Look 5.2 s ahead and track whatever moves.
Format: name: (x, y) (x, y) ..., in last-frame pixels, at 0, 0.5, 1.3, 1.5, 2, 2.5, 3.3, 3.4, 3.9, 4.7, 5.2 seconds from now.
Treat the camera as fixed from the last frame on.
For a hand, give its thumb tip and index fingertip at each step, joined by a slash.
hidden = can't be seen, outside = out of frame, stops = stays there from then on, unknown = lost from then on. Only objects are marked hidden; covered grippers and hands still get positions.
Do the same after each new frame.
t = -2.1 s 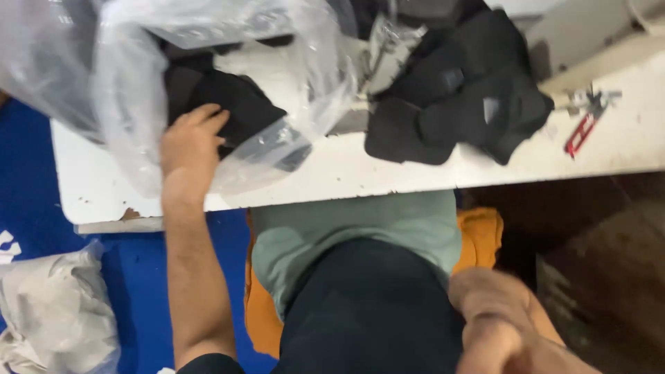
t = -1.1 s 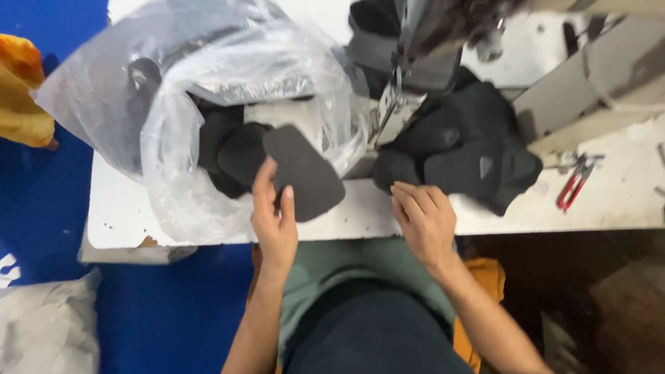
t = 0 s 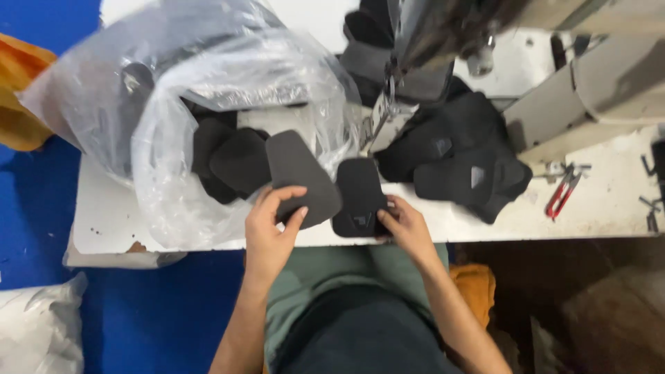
grey foam pad: (301, 177) (344, 196) (352, 188) (348, 159) (343, 87) (352, 87) (352, 87) (348, 85) (349, 84) (331, 60) (327, 107)
left hand: (307, 210)/(301, 194) (340, 218)/(343, 207) (348, 216)/(346, 195) (353, 200)/(354, 175) (342, 128)/(347, 90) (343, 121)/(346, 93) (346, 124)/(353, 99) (343, 119)/(349, 94) (345, 118)/(352, 93) (359, 104)/(352, 71) (357, 140)/(347, 105)
right hand: (380, 214)/(379, 202) (375, 213)/(366, 201) (379, 202)/(374, 190) (383, 176)/(380, 156) (382, 106)/(411, 60) (645, 97)/outside (612, 115)/outside (611, 113)/outside (606, 100)/outside (621, 120)/outside (610, 104)/outside

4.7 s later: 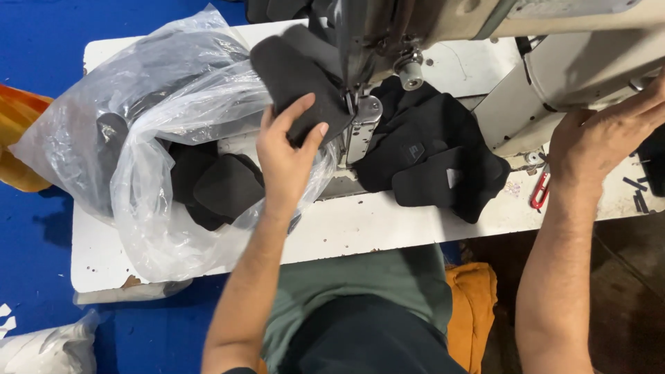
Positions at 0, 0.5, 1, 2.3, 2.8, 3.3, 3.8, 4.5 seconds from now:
grey foam pad: (299, 91) (304, 133) (299, 107) (318, 117) (319, 105) stops
grey foam pad: (229, 187) (229, 187) (229, 187) (229, 187) (229, 187) (228, 196) (247, 184) (335, 221)
black shoe tongue piece: (400, 154) (400, 154) (400, 154) (400, 154) (400, 154) (463, 104) (355, 209) (357, 226)
left hand: (325, 130)/(314, 102) (330, 162)/(318, 130) (335, 130)/(320, 101) (388, 185)/(346, 138) (342, 223)/(342, 204) (224, 202)/(206, 184) (253, 198)/(240, 187) (326, 244)/(331, 233)
right hand: (588, 113)/(654, 71) (574, 99)/(656, 72) (590, 114)/(659, 74) (548, 98)/(612, 88) (428, 163)/(420, 134) (481, 140)/(485, 123) (373, 235)/(379, 214) (364, 240)/(353, 229)

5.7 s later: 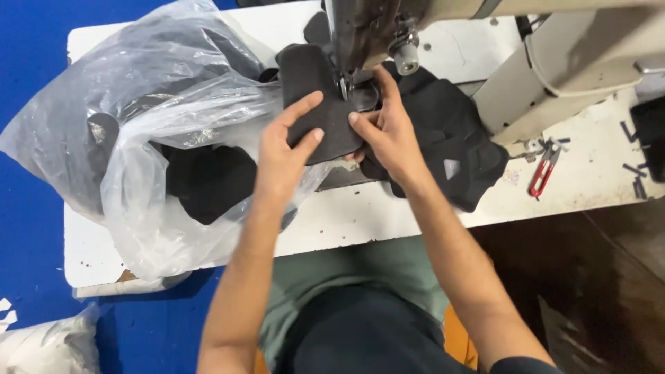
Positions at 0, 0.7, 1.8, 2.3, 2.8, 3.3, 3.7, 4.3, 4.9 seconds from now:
grey foam pad: (317, 104) (320, 87) (296, 117) (294, 92) (310, 122) (308, 120) (319, 99) (318, 87) (310, 108)
black shoe tongue piece with grey logo: (439, 169) (439, 169) (439, 169) (439, 169) (439, 169) (439, 169) (439, 169) (439, 169) (421, 177)
left hand: (320, 136)/(316, 99) (318, 117)/(321, 88) (328, 142)/(316, 115) (334, 115)/(318, 87) (361, 179)/(323, 134) (388, 182)/(344, 131) (368, 167)/(331, 126) (335, 111)/(336, 106) (279, 218)/(274, 203)
right hand: (353, 122)/(373, 72) (566, 96)/(624, 67) (571, 99)/(646, 54) (572, 103)/(643, 55) (541, 89)/(610, 76) (561, 102)/(620, 57) (549, 91)/(613, 82) (415, 254)/(403, 245) (432, 199)/(435, 149)

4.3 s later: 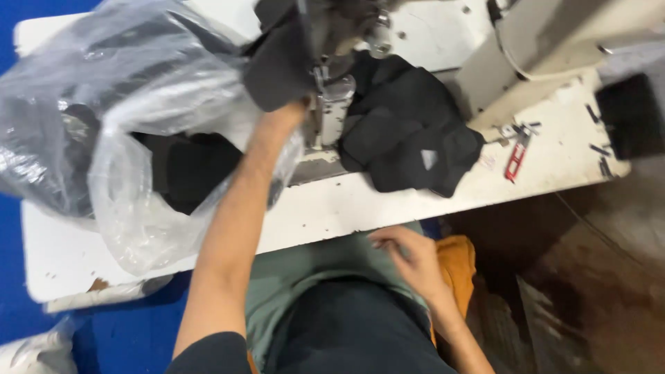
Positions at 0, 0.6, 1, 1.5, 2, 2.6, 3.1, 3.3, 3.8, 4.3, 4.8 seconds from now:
grey foam pad: (279, 68) (262, 94) (262, 94) (262, 94) (262, 94) (262, 94) (262, 94) hidden hidden hidden hidden
black shoe tongue piece with grey logo: (410, 163) (387, 162) (460, 145) (327, 199) hidden hidden hidden hidden hidden hidden hidden
grey foam pad: (199, 171) (199, 171) (187, 159) (303, 185) (321, 186) (321, 189) (293, 164) (274, 130) (262, 83) (269, 68) (245, 49)
left hand: (302, 93)/(302, 88) (244, 214)/(238, 199) (216, 160)/(195, 143) (325, 233)/(320, 213) (325, 230)/(320, 208) (312, 222)/(310, 201) (305, 203)/(304, 171) (290, 163)/(276, 125) (273, 120)/(268, 83) (269, 104)/(269, 70) (267, 91)/(257, 57)
right hand: (390, 240)/(378, 231) (406, 181)/(406, 130) (468, 169)/(483, 153) (340, 208)/(331, 191) (342, 206)/(335, 195) (343, 207)/(334, 196) (336, 183)/(326, 159) (320, 140)/(323, 87) (491, 90)/(522, 35) (548, 47)/(631, 8) (550, 69)/(620, 23)

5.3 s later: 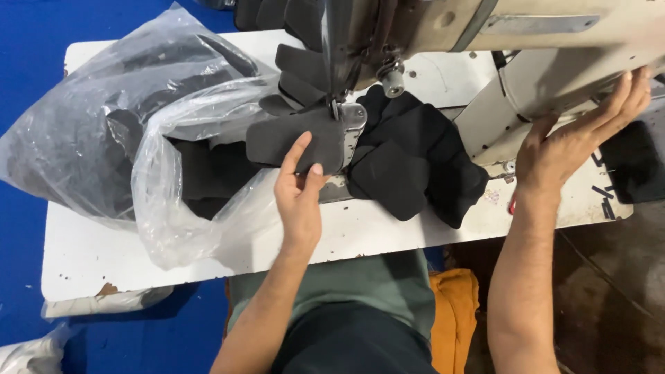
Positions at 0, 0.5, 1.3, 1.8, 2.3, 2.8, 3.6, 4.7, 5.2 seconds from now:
grey foam pad: (296, 142) (298, 122) (308, 154) (316, 139) (291, 139) (284, 117) stops
grey foam pad: hidden hidden hidden hidden hidden hidden (230, 181) (274, 210) (257, 214)
black shoe tongue piece: hidden hidden hidden hidden hidden hidden hidden (366, 207) (333, 213)
black shoe tongue piece: (391, 180) (391, 180) (391, 180) (391, 180) (391, 180) (391, 180) (363, 188) (391, 137) (376, 174)
left hand: (324, 167)/(311, 136) (327, 142)/(309, 112) (369, 208)/(323, 156) (396, 192)/(343, 140) (321, 173)/(300, 143) (303, 195)/(291, 172) (238, 190)/(237, 176) (252, 227)/(251, 216) (238, 231)/(233, 217)
right hand: (556, 128)/(622, 84) (559, 131)/(622, 86) (537, 114)/(622, 87) (557, 110)/(625, 77) (524, 131)/(571, 104) (382, 193)/(403, 153) (380, 191)/(392, 156) (424, 129)/(420, 120) (355, 236)/(359, 195)

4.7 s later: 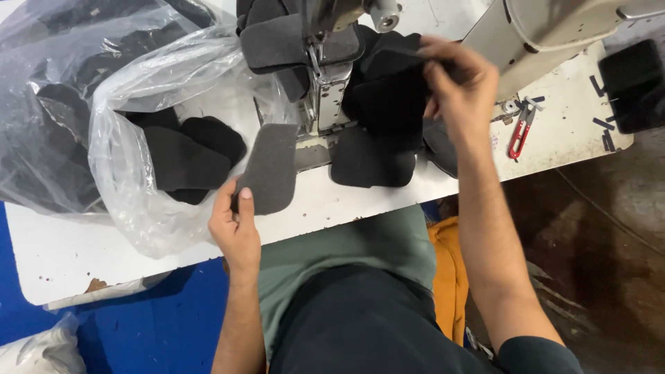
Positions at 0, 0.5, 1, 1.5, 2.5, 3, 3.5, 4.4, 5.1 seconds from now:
grey foam pad: (268, 169) (250, 174) (325, 176) (307, 156) (312, 143) (312, 175) (325, 174) (313, 155) (289, 54)
black shoe tongue piece: (369, 158) (334, 168) (350, 154) (347, 165) (319, 176) (344, 177) (352, 195) hidden hidden
black shoe tongue piece: (400, 71) (393, 116) stops
left hand: (245, 189)/(243, 177) (231, 194)/(224, 180) (321, 201)/(317, 185) (320, 206)/(299, 182) (304, 195)/(301, 184) (310, 209)/(304, 191) (326, 203)/(320, 187) (320, 191)/(316, 167) (295, 100)/(290, 69)
right hand: (432, 62)/(427, 52) (359, 190)/(363, 145) (352, 191)/(355, 157) (360, 199)/(363, 172) (345, 198)/(352, 173) (353, 191)/(350, 179) (356, 185)/(346, 180) (348, 166)/(341, 150) (480, 51)/outside

